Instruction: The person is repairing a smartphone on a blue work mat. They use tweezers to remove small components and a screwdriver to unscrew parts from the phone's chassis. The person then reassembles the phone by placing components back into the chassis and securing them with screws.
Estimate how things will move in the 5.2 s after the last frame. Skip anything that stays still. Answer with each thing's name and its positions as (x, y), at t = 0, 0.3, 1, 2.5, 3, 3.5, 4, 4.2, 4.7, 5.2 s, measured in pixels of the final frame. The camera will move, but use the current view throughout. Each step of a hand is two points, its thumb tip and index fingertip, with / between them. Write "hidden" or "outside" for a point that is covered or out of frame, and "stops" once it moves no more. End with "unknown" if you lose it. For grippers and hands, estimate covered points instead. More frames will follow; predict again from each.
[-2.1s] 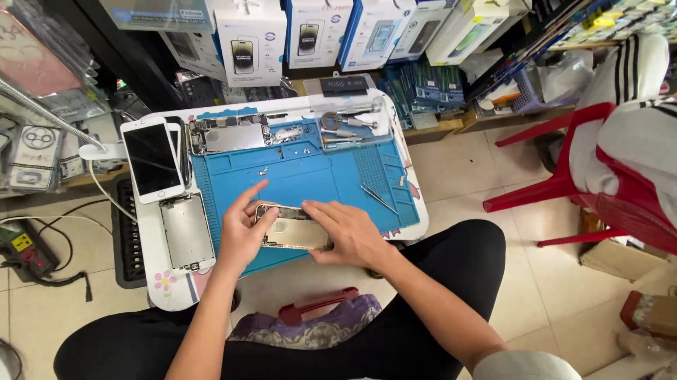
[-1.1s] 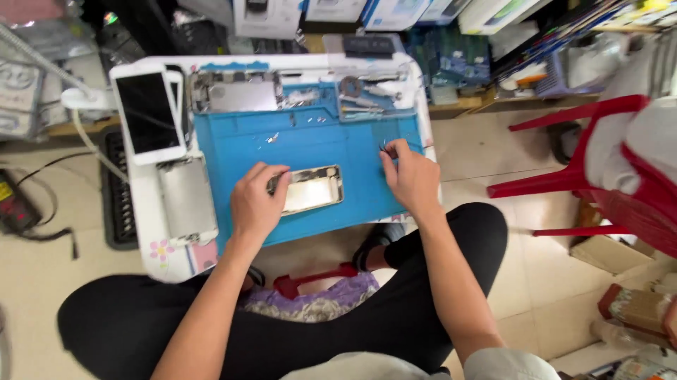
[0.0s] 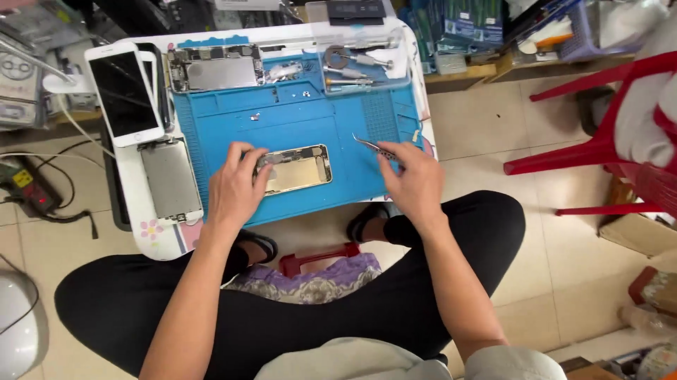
metal tweezers: (377, 149) (385, 160) (366, 136) (352, 137) (306, 156) (314, 146) (346, 130) (338, 123) stops
left hand: (269, 162)/(265, 156) (271, 164)/(266, 156) (278, 163)/(270, 155) (280, 168)/(272, 153) (292, 167)/(292, 166) (289, 162)/(288, 165) (287, 157)/(287, 161) (292, 157)/(291, 160) (294, 146)/(295, 146) (290, 138)/(288, 137)
right hand: (382, 159)/(376, 146) (375, 164)/(372, 156) (359, 142)/(358, 136) (355, 139)/(353, 137) (312, 164)/(312, 157) (324, 154)/(325, 148) (373, 147)/(358, 139) (375, 145)/(358, 137) (378, 49)/(374, 43) (384, 45)/(383, 40)

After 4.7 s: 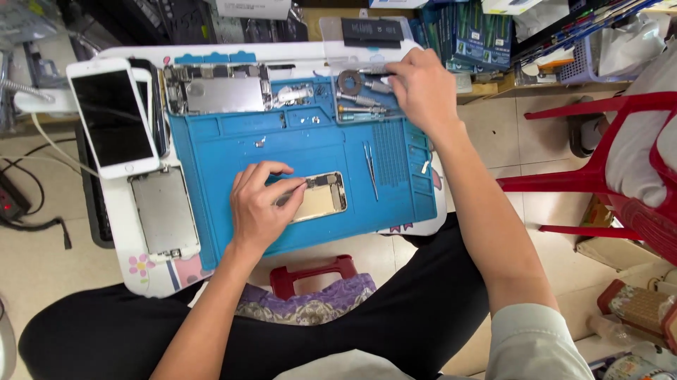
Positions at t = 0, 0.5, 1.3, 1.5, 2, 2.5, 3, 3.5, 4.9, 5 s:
silver precision screwdriver: (381, 72) (402, 73) (424, 122) (383, 159) (366, 173) (360, 174) (360, 174) (350, 177) (312, 183) (312, 182)
left hand: (303, 181)/(305, 181) (300, 173)/(298, 172) (300, 186)/(300, 190) (309, 191)/(309, 193) (311, 192)/(312, 192) (307, 193)/(309, 192) (308, 193)/(311, 192) (297, 195)/(292, 186) (292, 192)/(292, 181) (292, 192)/(292, 181)
right hand: (394, 75)/(390, 68) (405, 78)/(404, 73) (408, 124)/(401, 127) (378, 155)/(370, 155) (350, 178)/(349, 174) (345, 177)/(344, 175) (343, 178)/(342, 175) (333, 178)/(336, 177) (299, 185)/(301, 182) (297, 184)/(298, 182)

